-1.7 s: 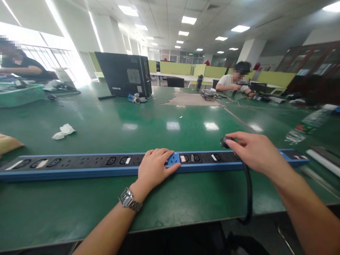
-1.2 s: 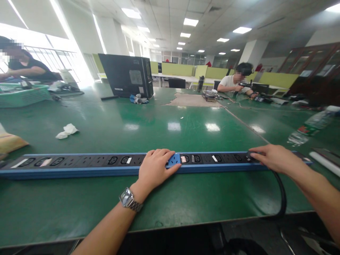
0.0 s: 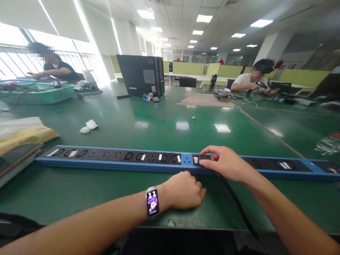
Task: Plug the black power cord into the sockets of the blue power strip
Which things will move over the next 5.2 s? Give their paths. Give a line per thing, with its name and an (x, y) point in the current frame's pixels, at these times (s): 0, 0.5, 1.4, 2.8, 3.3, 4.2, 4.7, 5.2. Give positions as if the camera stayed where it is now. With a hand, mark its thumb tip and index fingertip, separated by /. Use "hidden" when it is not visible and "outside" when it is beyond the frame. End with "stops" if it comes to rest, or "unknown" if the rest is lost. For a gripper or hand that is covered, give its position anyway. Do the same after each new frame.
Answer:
black power cord with plug: (205, 159) (176, 157) (146, 155) (186, 156) (188, 158) (226, 160) (224, 158) (261, 150)
left hand: (200, 194)/(197, 194) (174, 159)/(177, 151) (150, 158)/(154, 149) (188, 161)/(191, 152) (185, 160)/(189, 147) (195, 172)/(187, 153) stops
right hand: (200, 162)/(200, 159) (197, 160)/(194, 150) (216, 156)/(217, 155) (217, 157)/(217, 154) (189, 157)/(192, 149) (226, 157)/(223, 157) (221, 159)/(218, 156) (265, 153)/(260, 148)

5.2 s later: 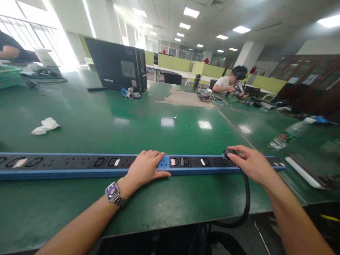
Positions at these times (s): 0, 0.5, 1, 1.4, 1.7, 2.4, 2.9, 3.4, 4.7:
black power cord with plug: (227, 153) (239, 164) (187, 165) (108, 164) (119, 164) (116, 164) (157, 163) (161, 166) (236, 161)
left hand: (171, 175)/(165, 158) (168, 179)/(162, 159) (172, 179)/(172, 157) (108, 170)/(111, 156) (115, 168)/(123, 156) (114, 167)/(116, 154) (154, 166)/(163, 156) (157, 168)/(166, 159) (177, 177)/(169, 156)
right hand: (229, 156)/(227, 151) (235, 166)/(233, 162) (189, 170)/(187, 160) (208, 168)/(212, 160) (217, 169)/(222, 161) (216, 168)/(221, 161) (216, 168)/(220, 161) (217, 166)/(221, 161) (232, 159)/(233, 158)

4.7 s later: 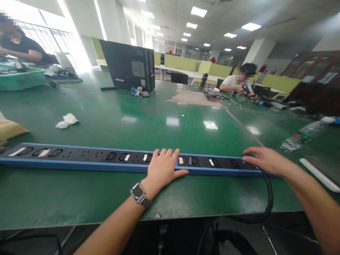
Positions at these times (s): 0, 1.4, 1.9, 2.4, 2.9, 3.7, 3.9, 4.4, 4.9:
black power cord with plug: (246, 158) (134, 158) (169, 157) (168, 156) (169, 156) (197, 155) (208, 157) (205, 160) (246, 158)
left hand: (187, 171)/(178, 151) (139, 163)/(141, 153) (175, 160)/(176, 151) (174, 159)/(175, 152) (174, 158)/(176, 151) (194, 161)/(200, 143) (191, 164)/(191, 144) (181, 162)/(179, 153) (182, 162)/(179, 153)
right hand: (242, 156)/(243, 155) (220, 161)/(219, 157) (220, 161)/(218, 157) (221, 161)/(219, 157) (221, 161)/(219, 157) (202, 155)/(200, 148) (205, 155)/(202, 156) (203, 158)/(205, 163) (246, 157)/(248, 158)

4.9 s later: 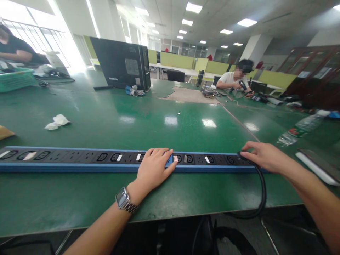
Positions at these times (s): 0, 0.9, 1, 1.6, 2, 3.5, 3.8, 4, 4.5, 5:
black power cord with plug: (242, 154) (205, 154) (185, 170) (124, 157) (120, 154) (178, 154) (200, 154) (205, 156) (201, 159) (227, 144)
left hand: (176, 160)/(174, 151) (188, 168)/(188, 145) (188, 170)/(191, 149) (132, 162)/(133, 150) (128, 158)/(132, 148) (173, 159)/(179, 138) (189, 163)/(190, 140) (177, 163)/(176, 152) stops
right hand: (242, 153)/(244, 154) (206, 156)/(209, 153) (185, 164)/(185, 153) (212, 159)/(211, 157) (213, 159)/(212, 156) (209, 150)/(206, 149) (199, 157)/(198, 155) (204, 155)/(204, 154) (213, 150)/(210, 152) (227, 147)/(229, 162)

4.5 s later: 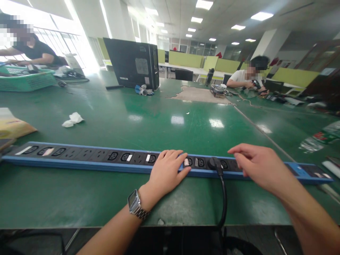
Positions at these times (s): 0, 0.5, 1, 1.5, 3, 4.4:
black power cord with plug: (214, 164) (246, 149) (264, 166) (276, 139) (135, 158) (172, 149)
left hand: (190, 167)/(188, 155) (189, 167)/(188, 154) (189, 166)/(188, 154) (189, 166)/(188, 151) (139, 164)/(140, 153) (176, 152)/(174, 143)
right hand: (229, 155)/(224, 156) (246, 153)/(247, 170) (261, 169)/(274, 182) (270, 144)/(275, 163) (226, 164)/(226, 160) (226, 164)/(226, 160)

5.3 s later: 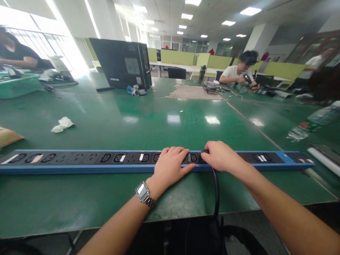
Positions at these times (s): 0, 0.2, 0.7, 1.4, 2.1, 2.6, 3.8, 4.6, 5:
black power cord with plug: (206, 153) (208, 158) (240, 136) (251, 155) (214, 146) (124, 157) (165, 152) (187, 147) (209, 156)
left hand: (195, 165)/(190, 153) (195, 165)/(190, 153) (195, 165)/(190, 152) (196, 165)/(190, 152) (202, 164)/(196, 136) (136, 158)/(131, 152) (172, 155)/(170, 146) (187, 151)/(184, 130) (191, 164)/(187, 147)
right hand: (205, 153)/(206, 155) (205, 159)/(207, 156) (238, 134)/(241, 136) (248, 156)/(249, 155) (213, 149)/(213, 143) (216, 155)/(216, 152) (218, 155)/(215, 152) (216, 143)/(211, 143) (208, 153)/(206, 153)

